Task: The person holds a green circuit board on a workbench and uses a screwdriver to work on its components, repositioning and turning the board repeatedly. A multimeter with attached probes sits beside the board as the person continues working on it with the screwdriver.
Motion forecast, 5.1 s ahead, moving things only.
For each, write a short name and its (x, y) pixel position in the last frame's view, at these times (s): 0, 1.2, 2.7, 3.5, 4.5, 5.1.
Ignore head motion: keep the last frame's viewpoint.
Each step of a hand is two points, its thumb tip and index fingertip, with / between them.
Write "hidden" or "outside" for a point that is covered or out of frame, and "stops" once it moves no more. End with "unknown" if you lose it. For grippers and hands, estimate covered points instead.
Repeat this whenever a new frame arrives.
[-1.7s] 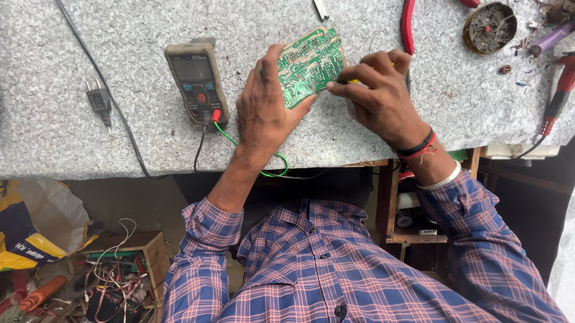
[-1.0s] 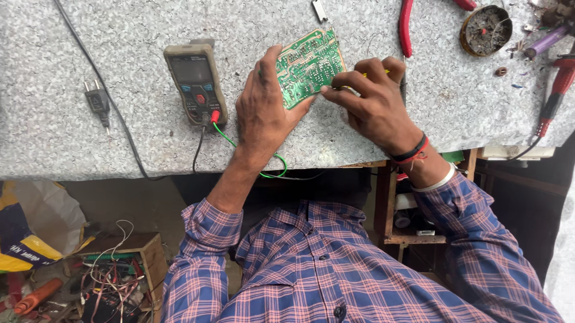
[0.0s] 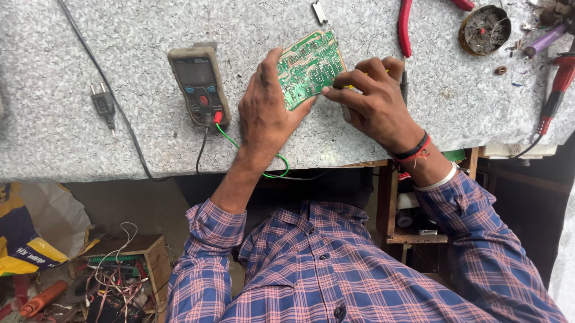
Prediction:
green circuit board: (310, 69) (310, 69) (309, 68) (305, 70) (289, 78) (298, 80)
small yellow-handled screwdriver: (350, 87) (352, 84) (351, 82) (351, 83) hidden (339, 97)
left hand: (314, 102)/(278, 49) (315, 102)/(279, 49) (313, 101)/(279, 48) (310, 103)/(277, 49) (298, 108)/(263, 58) (306, 107)/(274, 57)
right hand: (345, 104)/(325, 94) (342, 97)/(326, 92) (345, 96)/(325, 93) (333, 101)/(320, 99) (327, 112)/(312, 101) (332, 114)/(319, 100)

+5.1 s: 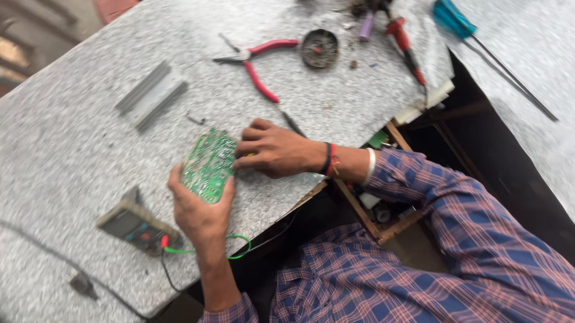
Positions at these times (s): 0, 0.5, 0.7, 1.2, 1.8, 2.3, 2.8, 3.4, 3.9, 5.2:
green circuit board: (210, 165) (210, 161) (213, 162) (213, 167) (215, 166) (219, 163) (221, 161) (221, 161) (223, 160) (210, 153)
small yellow-handled screwdriver: (251, 155) (250, 151) (248, 156) (243, 171) (249, 179) (255, 179) (258, 179) (259, 175) (258, 174) (242, 143)
left hand: (232, 179)/(179, 164) (231, 178)/(175, 158) (234, 180)/(180, 158) (235, 187)/(184, 161) (237, 186)/(187, 161) (240, 183)/(189, 159) (241, 181)/(189, 157) (243, 180)/(188, 156) (242, 179)/(190, 155) (234, 171)/(165, 158)
right hand: (256, 170)/(235, 169) (254, 162)/(235, 159) (253, 161)/(232, 155) (249, 175)/(232, 165) (252, 179)/(236, 174) (257, 180)/(241, 174) (256, 179)/(239, 173) (260, 181)/(253, 168) (258, 181)/(235, 166) (248, 147)/(239, 142)

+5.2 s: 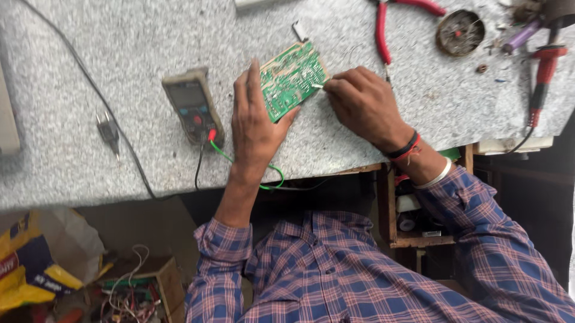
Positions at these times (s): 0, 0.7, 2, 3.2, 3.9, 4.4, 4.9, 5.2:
green circuit board: (292, 80) (296, 80) (299, 85) (305, 87) stops
small yellow-handled screwdriver: (327, 88) (334, 104) (337, 105) (342, 109) (338, 113) (334, 113) (341, 111) (339, 109)
left hand: (299, 111)/(252, 59) (303, 110)/(261, 59) (309, 118)/(273, 63) stops
right hand: (329, 95)/(326, 85) (324, 111)/(329, 99) (326, 115)/(308, 106) (336, 117)/(317, 108) (336, 120)/(315, 109) (332, 120)/(310, 112) (339, 120)/(318, 114) (341, 119)/(318, 113)

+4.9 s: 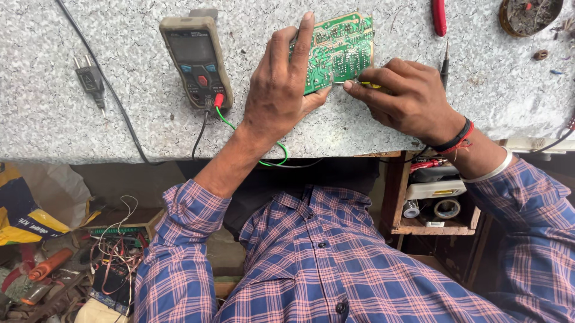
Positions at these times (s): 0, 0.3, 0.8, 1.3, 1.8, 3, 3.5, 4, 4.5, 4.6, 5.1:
small yellow-handled screwdriver: (370, 85) (368, 83) (370, 83) (369, 82) (367, 82) (372, 78) (369, 77) (365, 79) (366, 77) (371, 77) (374, 74)

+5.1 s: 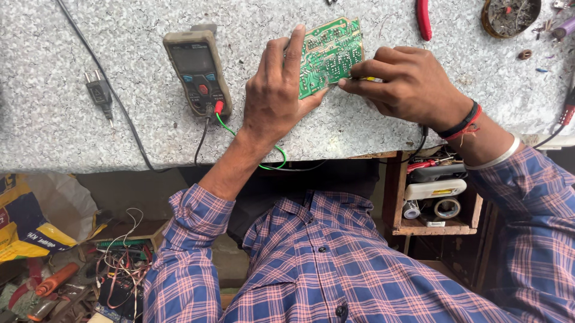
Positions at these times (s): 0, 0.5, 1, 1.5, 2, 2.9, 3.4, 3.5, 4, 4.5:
green circuit board: (329, 57) (330, 56) (329, 56) (330, 56) (327, 54) (325, 59) (319, 63) stops
small yellow-handled screwdriver: (367, 79) (362, 82) (358, 83) (364, 81) (348, 85) (341, 90) (337, 92) (335, 91) (336, 89) (340, 89)
left hand: (324, 91)/(299, 28) (326, 92)/(300, 27) (325, 93)/(300, 27) (326, 90)/(298, 28) (323, 91)/(298, 27) (318, 93)/(299, 23) (316, 97)/(298, 29) stops
right hand: (361, 92)/(340, 86) (354, 97)/(334, 89) (353, 98)/(331, 90) (357, 97)/(336, 89) (340, 100)/(325, 94) (339, 101)/(317, 84) (341, 99)/(327, 87) (340, 100)/(327, 88) (339, 98)/(327, 85) (344, 97)/(330, 85)

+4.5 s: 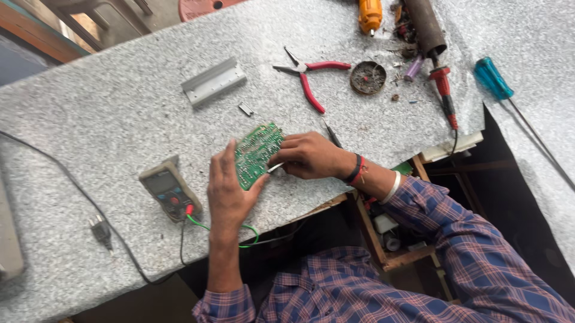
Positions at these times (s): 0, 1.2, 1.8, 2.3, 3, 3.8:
small yellow-handled screwdriver: (280, 165) (282, 161) (280, 159) (280, 157) (292, 139) (279, 136)
left hand: (268, 179)/(231, 141) (272, 178)/(234, 139) (270, 177)/(231, 138) (270, 177)/(231, 138) (268, 180)/(233, 142) (272, 183)/(243, 144)
right hand: (287, 169)/(271, 166) (288, 164)/(274, 161) (287, 162)/(274, 160) (287, 162)/(273, 158) (284, 145)/(270, 124) (279, 161)/(264, 128)

